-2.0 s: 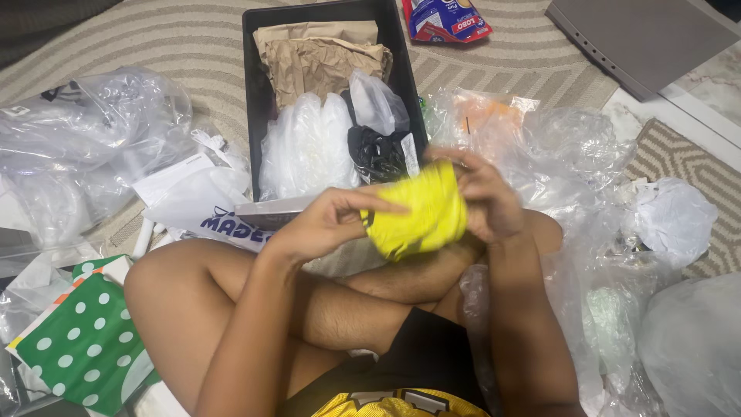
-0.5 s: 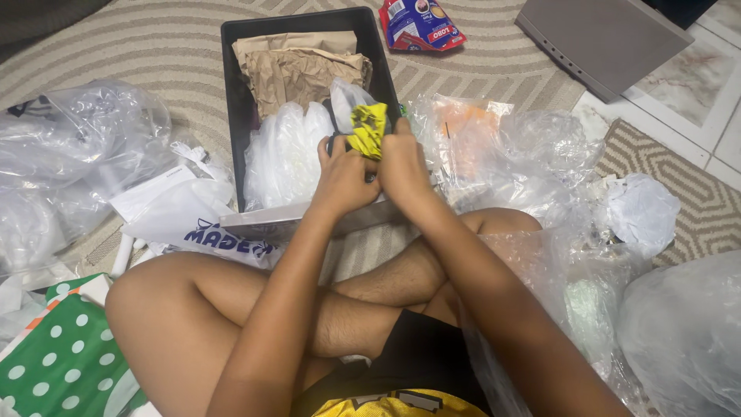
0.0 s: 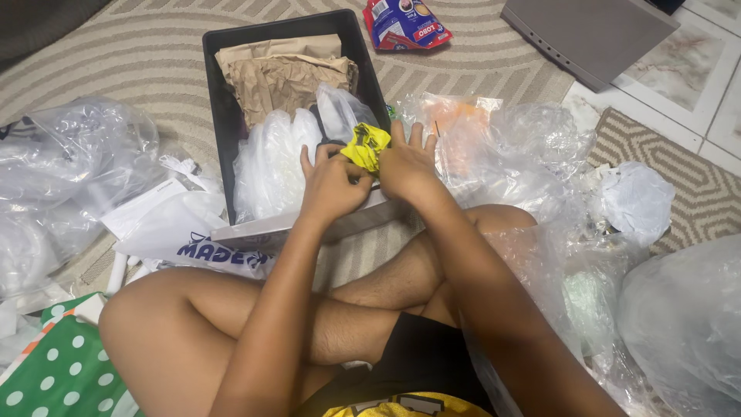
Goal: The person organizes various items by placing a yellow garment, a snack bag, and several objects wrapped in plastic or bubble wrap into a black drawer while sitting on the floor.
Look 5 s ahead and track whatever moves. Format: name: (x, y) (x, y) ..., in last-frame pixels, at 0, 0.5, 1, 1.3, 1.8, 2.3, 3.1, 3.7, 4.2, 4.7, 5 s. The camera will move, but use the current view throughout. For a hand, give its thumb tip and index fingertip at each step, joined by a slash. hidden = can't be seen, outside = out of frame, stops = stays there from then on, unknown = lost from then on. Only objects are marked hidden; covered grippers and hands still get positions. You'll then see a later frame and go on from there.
folded yellow plastic bag: (366, 146) (376, 152) (361, 167) (365, 167) (372, 167) (384, 175) (399, 179) (396, 170) stops
red and blue Lobo biscuit pouch: (405, 24) (405, 24) (405, 24) (405, 24) (405, 24) (405, 24) (405, 24) (405, 24) (405, 24) (405, 24) (418, 33)
black plastic bag with white label: (333, 151) (339, 152) (341, 160) (343, 158) (357, 164) (378, 162) hidden hidden hidden hidden hidden
left hand: (370, 182)/(368, 180) (371, 175)/(362, 165) (350, 162)/(348, 157) (353, 163)/(337, 141) (361, 180)/(360, 148) (389, 179)/(386, 164) (391, 173)/(388, 167) (394, 145)/(376, 97) (396, 160)/(386, 123) (396, 162)/(385, 127) (395, 166)/(387, 130)
right hand: (388, 180)/(389, 171) (390, 186)/(397, 172) (365, 161)/(369, 156) (367, 169)/(371, 155) (380, 167)/(381, 157) (403, 169)/(395, 157) (403, 165)/(408, 168) (404, 164)/(407, 160) (479, 65)/(471, 71) (414, 82)/(415, 77) (405, 88)/(411, 80)

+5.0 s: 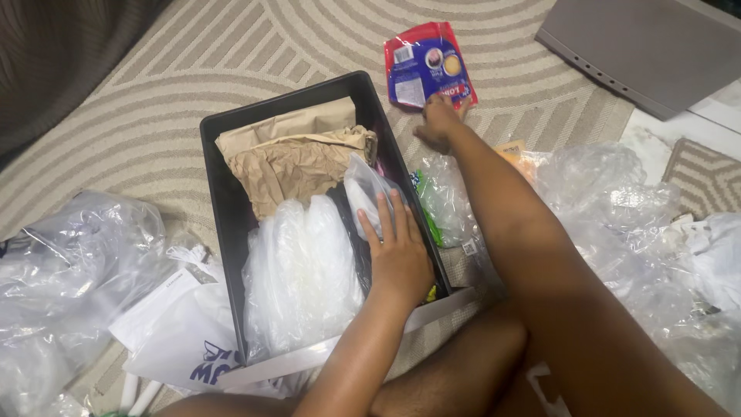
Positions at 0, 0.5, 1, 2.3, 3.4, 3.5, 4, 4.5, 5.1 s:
red and blue Lobo biscuit pouch: (428, 68) (485, 98) (500, 348) outside outside outside outside outside outside
left hand: (417, 250)/(403, 206) (400, 229)/(394, 211) outside/(393, 298) outside/(330, 390) outside outside outside outside outside
right hand: (419, 133)/(425, 123) (537, 90)/(556, 58) (594, 325)/(614, 284) (529, 369)/(547, 300) outside outside outside outside outside

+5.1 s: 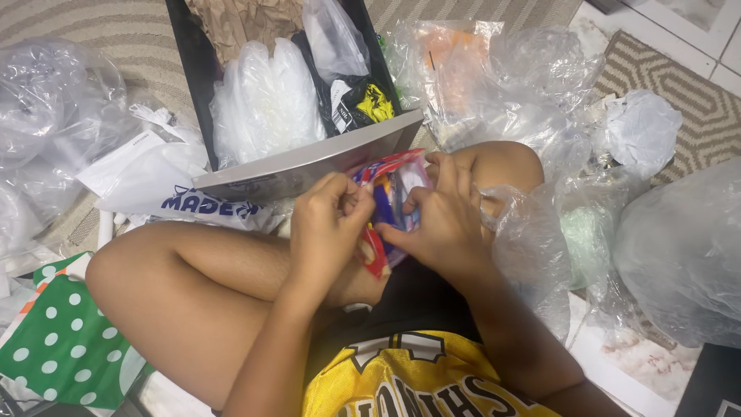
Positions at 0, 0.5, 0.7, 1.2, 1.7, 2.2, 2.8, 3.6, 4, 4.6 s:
red and blue Lobo biscuit pouch: (384, 203) (369, 221) (369, 226) (391, 191) hidden hidden hidden hidden hidden hidden
yellow and blue snack wrapper: (386, 206) (386, 203) (396, 205) (453, 164) (414, 165) (398, 167) (396, 203) (387, 198) (402, 175) (401, 211)
left hand: (368, 190)/(357, 197) (344, 181)/(330, 195) (362, 175)/(347, 189) (413, 221)/(393, 143) (364, 184)/(380, 165) (313, 171)/(335, 178) (290, 161)/(309, 159) (346, 196)/(313, 140) (359, 217)/(338, 153) (388, 217)/(375, 181)
right hand: (388, 230)/(414, 217) (411, 211)/(418, 206) (421, 225)/(430, 222) (489, 168)/(468, 159) (486, 144)/(462, 135) (480, 140)/(471, 138) (495, 182)/(511, 196) (474, 195)/(459, 175) (468, 155)/(470, 138) (434, 176)/(478, 105)

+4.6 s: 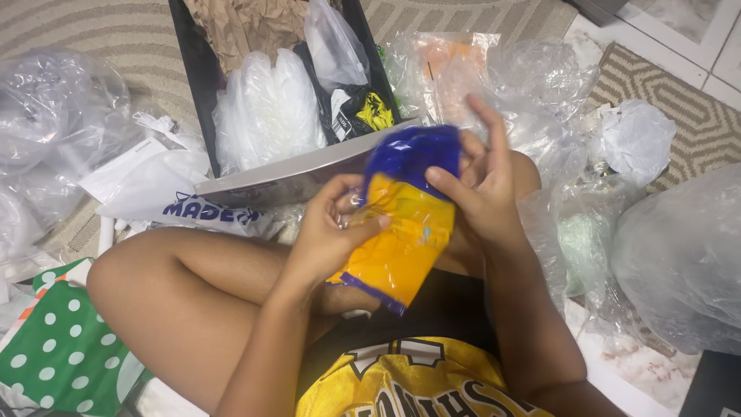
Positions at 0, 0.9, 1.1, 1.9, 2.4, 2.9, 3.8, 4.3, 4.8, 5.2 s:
red and blue Lobo biscuit pouch: hidden hidden hidden (382, 196) (376, 194) (345, 209) (361, 191) (360, 196) (365, 205) (356, 198)
yellow and blue snack wrapper: (399, 214) (385, 195) (389, 181) (432, 163) (445, 150) (375, 192) (354, 204) (352, 216) (355, 220) (352, 209)
left hand: (387, 222)/(374, 186) (366, 198)/(348, 152) (370, 200)/(349, 164) (364, 207)/(367, 189) (364, 211)/(359, 202) (372, 219)/(351, 185) (354, 222)/(344, 172) (340, 228)/(347, 176) (338, 227)/(347, 177) (357, 228)/(343, 177)
right hand: (432, 181)/(474, 112) (418, 205)/(408, 151) (396, 198)/(395, 162) (424, 193)/(426, 161) (439, 168)/(447, 151) (380, 195)/(380, 178) (371, 220)/(357, 203) (358, 222)/(351, 205) (345, 207)/(343, 206) (361, 212)/(353, 187)

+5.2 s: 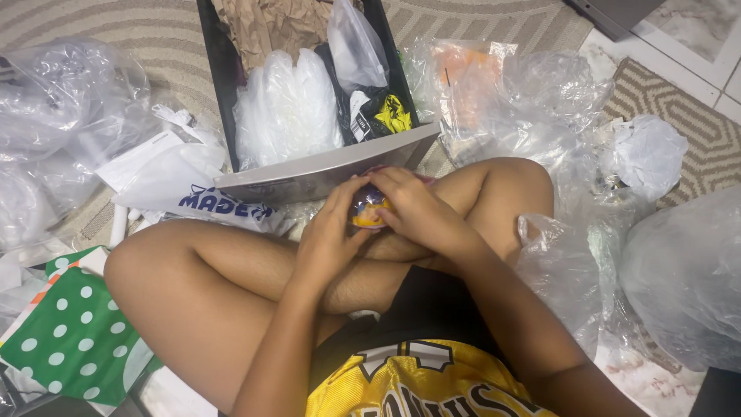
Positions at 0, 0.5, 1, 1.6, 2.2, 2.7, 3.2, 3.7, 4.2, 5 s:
red and blue Lobo biscuit pouch: (373, 199) (379, 196) (373, 212) (412, 221) (388, 223) (386, 221) (390, 217) (385, 209) (438, 210) (430, 233)
left hand: (372, 229)/(362, 178) (365, 214)/(353, 177) (356, 177)/(336, 145) (366, 150)/(366, 151) (370, 165)/(370, 163) (384, 174)/(381, 167) (395, 181)/(390, 179) (377, 153)/(372, 158) (441, 163)/(437, 154) (437, 203)/(433, 193)
right hand: (377, 214)/(369, 188) (376, 231)/(370, 198) (433, 173)/(438, 170) (476, 173)/(476, 173) (458, 184)/(463, 159) (409, 192)/(412, 190) (399, 194)/(406, 195) (426, 201)/(428, 197) (464, 198)/(472, 192) (453, 210)/(455, 208)

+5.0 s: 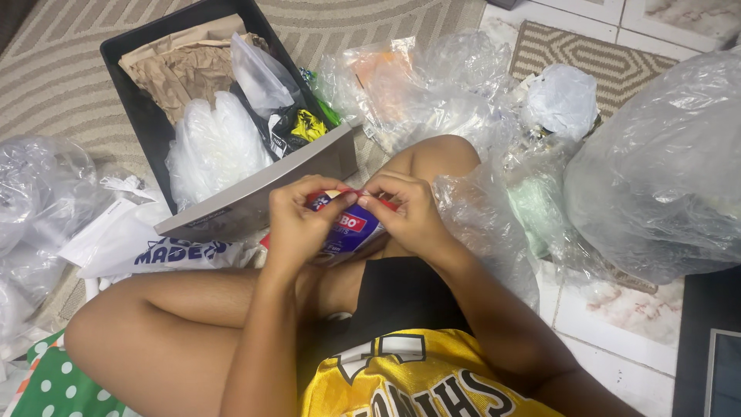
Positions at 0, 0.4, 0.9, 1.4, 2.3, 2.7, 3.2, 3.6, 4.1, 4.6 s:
red and blue Lobo biscuit pouch: (347, 225) (342, 227) (481, 136) outside (732, 169) (714, 157) outside outside outside hidden
crumpled clear plastic bag: (486, 232) (486, 232) (486, 232) (486, 232) (486, 232) (486, 232) (499, 259) (491, 251) (364, 277) (357, 270)
large translucent trash bag: (658, 171) (658, 171) (658, 171) (658, 171) (724, 197) outside (711, 193) (690, 190) stops
left hand: (352, 197)/(347, 188) (321, 168)/(325, 166) (446, 43)/(439, 36) (693, 141)/(625, 157) (655, 157)/(677, 133) (726, 188)/outside (488, 225)/(491, 177) (447, 249)/(470, 195) (316, 283)/(312, 229) (297, 250)/(281, 221)
right hand: (364, 198)/(367, 197) (370, 204)/(379, 198) (545, 268)/(544, 145) outside outside/(734, 148) (660, 180)/(649, 148) outside (543, 216)/(541, 207) (424, 237)/(419, 211) (394, 160)/(397, 148)

